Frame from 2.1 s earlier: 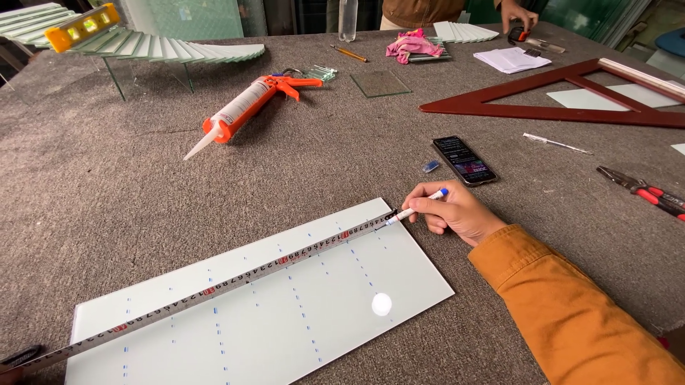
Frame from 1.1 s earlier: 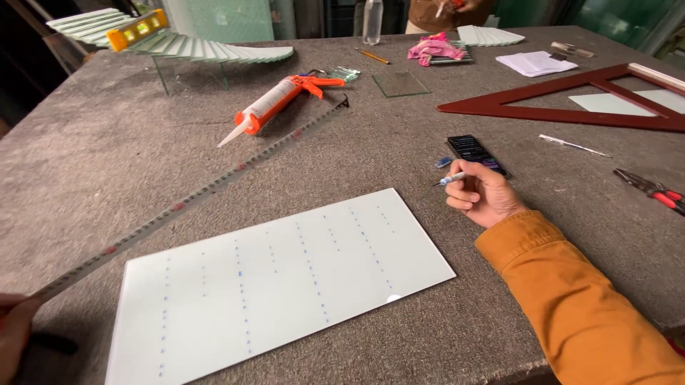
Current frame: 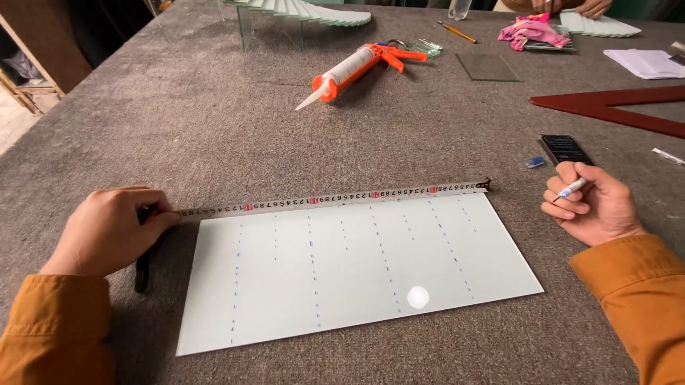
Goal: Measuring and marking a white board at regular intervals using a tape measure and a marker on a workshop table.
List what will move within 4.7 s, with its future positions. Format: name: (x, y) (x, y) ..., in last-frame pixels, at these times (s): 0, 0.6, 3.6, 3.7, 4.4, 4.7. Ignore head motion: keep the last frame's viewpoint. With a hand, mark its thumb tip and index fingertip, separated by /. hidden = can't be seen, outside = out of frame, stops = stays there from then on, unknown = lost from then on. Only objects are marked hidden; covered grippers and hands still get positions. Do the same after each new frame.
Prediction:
orange and black tape measure: (146, 216) (127, 232) (114, 232) (122, 232) (135, 228) (135, 227)
white and blue marker: (573, 187) (557, 187) (514, 170) (519, 167) (529, 161) (533, 158)
left hand: (173, 219)/(164, 225) (162, 222)/(151, 237) (157, 229)/(141, 245) (163, 225)/(143, 242) (170, 224)/(160, 235) (168, 224)/(161, 233)
right hand: (574, 170)/(575, 186) (565, 171)/(559, 183) (503, 166)/(509, 175) (510, 162)/(515, 173) (524, 152)/(533, 164) (530, 148)/(540, 160)

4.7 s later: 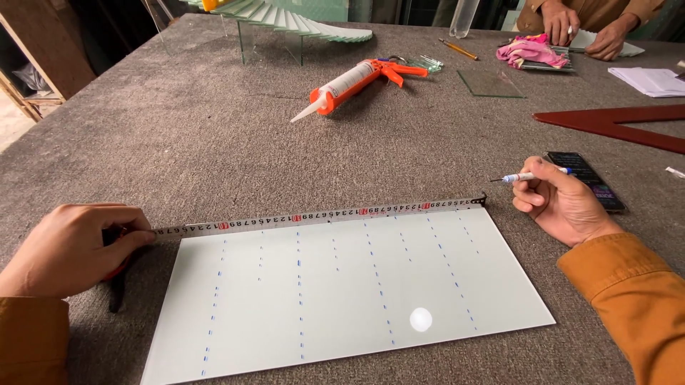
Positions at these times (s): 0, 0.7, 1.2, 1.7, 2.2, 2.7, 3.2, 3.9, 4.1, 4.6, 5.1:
white and blue marker: (534, 175) (527, 176) (456, 208) (450, 206) (449, 207) (450, 207) (475, 195) (494, 189) (492, 191) (479, 192) (388, 200)
left hand: (149, 237)/(141, 247) (153, 245)/(124, 257) (152, 245)/(122, 257) (147, 244)/(125, 260) (147, 244)/(125, 261) (148, 245)/(124, 261) (156, 246)/(127, 255) (153, 232)/(150, 242) (152, 238)/(149, 246) (155, 240)/(126, 253) (154, 239)/(124, 250)
right hand: (530, 164)/(541, 177) (519, 173)/(527, 180) (446, 206)/(445, 214) (439, 206)/(437, 212) (438, 207)/(436, 212) (441, 207)/(439, 212) (474, 191)/(465, 194) (497, 182)/(487, 191) (496, 183)/(485, 193) (478, 186)/(468, 192) (380, 194)/(377, 203)

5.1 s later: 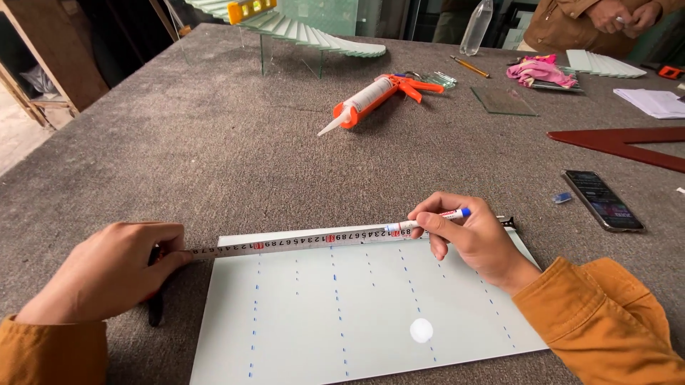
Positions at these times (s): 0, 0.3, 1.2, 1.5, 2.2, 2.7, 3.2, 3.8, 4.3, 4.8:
orange and black tape measure: (157, 256) (159, 257) (155, 256) (155, 258) (155, 256) (158, 257) (169, 249) (160, 238) (137, 236) (127, 230)
white and blue marker: (426, 221) (419, 228) (414, 231) (414, 232) (414, 232) (425, 224) (451, 206) (498, 175) (579, 153) (546, 159)
left hand: (189, 256)/(161, 267) (186, 255)/(159, 266) (185, 255)/(158, 266) (183, 257)/(158, 268) (185, 256)/(157, 267) (188, 257)/(160, 266) (194, 243)/(175, 257) (184, 227)/(177, 241) (148, 215)/(148, 227) (151, 215)/(152, 232)
right hand: (419, 216)/(414, 224) (410, 226)/(407, 232) (405, 232)/(401, 235) (403, 232)/(401, 237) (404, 232)/(400, 238) (419, 222)/(411, 226) (447, 202)/(436, 204) (498, 174)/(491, 175) (584, 149)/(580, 151) (558, 156)/(554, 158)

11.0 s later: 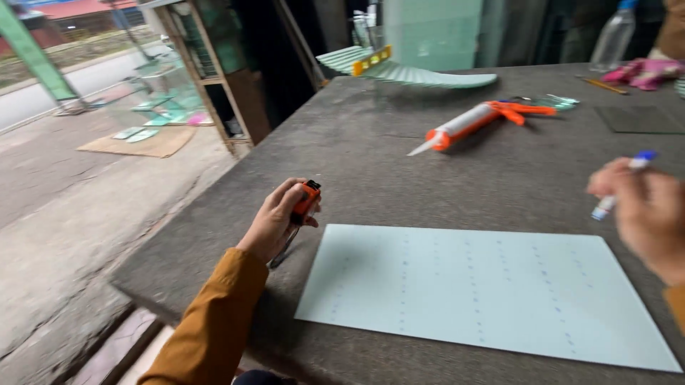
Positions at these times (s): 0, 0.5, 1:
orange and black tape measure: (305, 201) (513, 252) (477, 276)
white and blue marker: (623, 185) (567, 234) (537, 264)
left hand: (305, 186)/(315, 189) (548, 288)/(513, 228) (500, 311)/(479, 255)
right hand: (643, 187)/(630, 198) (536, 235)/(526, 221) (506, 295)/(524, 291)

